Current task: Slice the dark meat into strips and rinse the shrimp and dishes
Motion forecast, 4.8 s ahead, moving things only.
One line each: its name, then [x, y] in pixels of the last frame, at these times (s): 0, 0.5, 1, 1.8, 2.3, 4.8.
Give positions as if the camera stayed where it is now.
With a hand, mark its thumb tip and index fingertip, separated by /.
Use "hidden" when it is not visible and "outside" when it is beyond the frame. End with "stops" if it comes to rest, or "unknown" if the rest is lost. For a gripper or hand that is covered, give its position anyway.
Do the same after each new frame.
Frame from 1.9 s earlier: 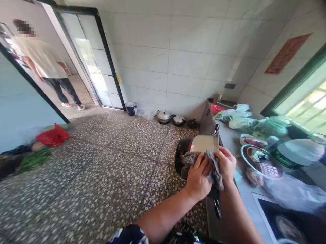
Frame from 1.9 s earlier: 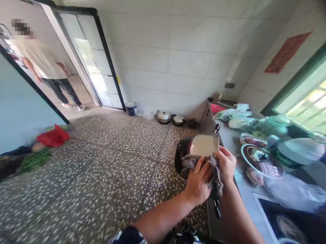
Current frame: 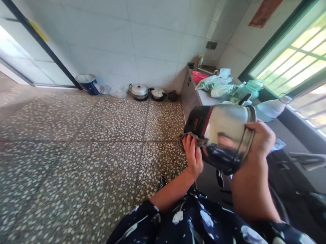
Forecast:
steel electric pot with black base: [220, 136] [228, 125] [208, 100] [198, 109] [202, 129] outside
gray dishcloth: [193, 139] hidden hidden hidden [193, 120] hidden
left hand: [193, 151]/[189, 141] [188, 120]/[199, 122] unknown
right hand: [249, 126]/[248, 122] [249, 121]/[251, 116] [225, 96]/[228, 97] [210, 99]/[210, 101] [221, 126]/[219, 127] outside

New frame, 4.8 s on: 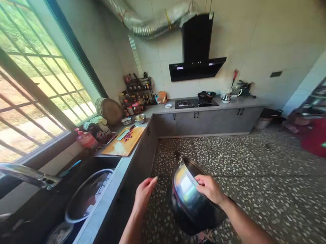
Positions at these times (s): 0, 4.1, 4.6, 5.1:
steel electric pot with black base: [196, 198] [232, 89] hidden hidden
left hand: [157, 174]/[158, 179] [222, 91]/[222, 93] [211, 114]/[211, 115] [184, 137]/[185, 139]

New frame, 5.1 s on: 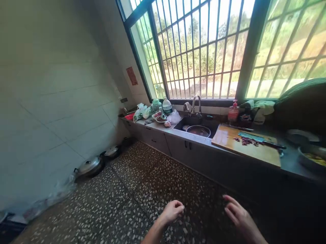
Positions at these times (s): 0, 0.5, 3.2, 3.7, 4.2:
gray dishcloth: [149, 122] [149, 122] [216, 115] hidden hidden
glass pot lid with black knob: [160, 118] [160, 118] [185, 116] [191, 119] [194, 121]
left hand: [185, 207]/[183, 209] [161, 129]/[162, 131] [181, 114]/[180, 114] [186, 118]/[185, 119] [188, 118]/[188, 120]
right hand: [224, 210]/[226, 217] [186, 134]/[187, 137] [216, 108]/[217, 109] [219, 114]/[220, 114] [194, 112]/[195, 113]

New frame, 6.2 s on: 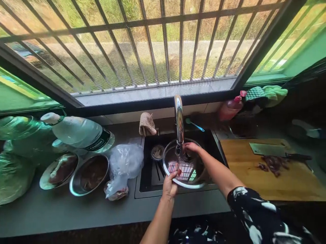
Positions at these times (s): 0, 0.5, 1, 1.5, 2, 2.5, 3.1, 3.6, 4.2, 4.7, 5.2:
glass pot lid with black knob: [185, 164] [182, 162] [182, 160] [182, 164] [181, 162] [182, 168] [185, 165] [184, 169] [182, 167] [182, 168] [179, 165]
left hand: [178, 173]/[175, 164] [178, 174]/[173, 164] [182, 173]/[180, 164] [183, 177]/[178, 166] [181, 179]/[176, 167] [180, 185]/[175, 170] [182, 187]/[177, 172] [178, 187]/[174, 171] [179, 184]/[174, 168] [180, 179]/[176, 167] [175, 168]/[178, 164]
right hand: [182, 145]/[182, 145] [194, 158]/[190, 153] [186, 163]/[184, 159] [188, 162]/[187, 162] [187, 163]/[184, 161] [189, 156]/[186, 155] [194, 162]/[190, 158] [195, 165]/[188, 160] [188, 153]/[184, 152] [183, 164]/[180, 163] [173, 151]/[174, 147]

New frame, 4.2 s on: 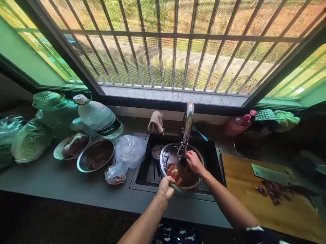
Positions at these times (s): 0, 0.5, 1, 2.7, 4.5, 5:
left hand: [175, 182]/[173, 167] [177, 178]/[176, 166] [174, 167]/[178, 164] [176, 174]/[176, 165] [184, 168]/[183, 161] [180, 177]/[177, 164]
right hand: [189, 157]/[185, 155] [182, 166]/[180, 164] [176, 151]/[177, 148] unknown

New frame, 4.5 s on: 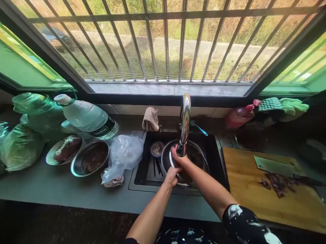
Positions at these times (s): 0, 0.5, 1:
glass pot lid with black knob: [184, 165] [184, 161] [194, 166]
left hand: [182, 167]/[182, 160] [179, 177]/[175, 163] [183, 178]/[185, 168]

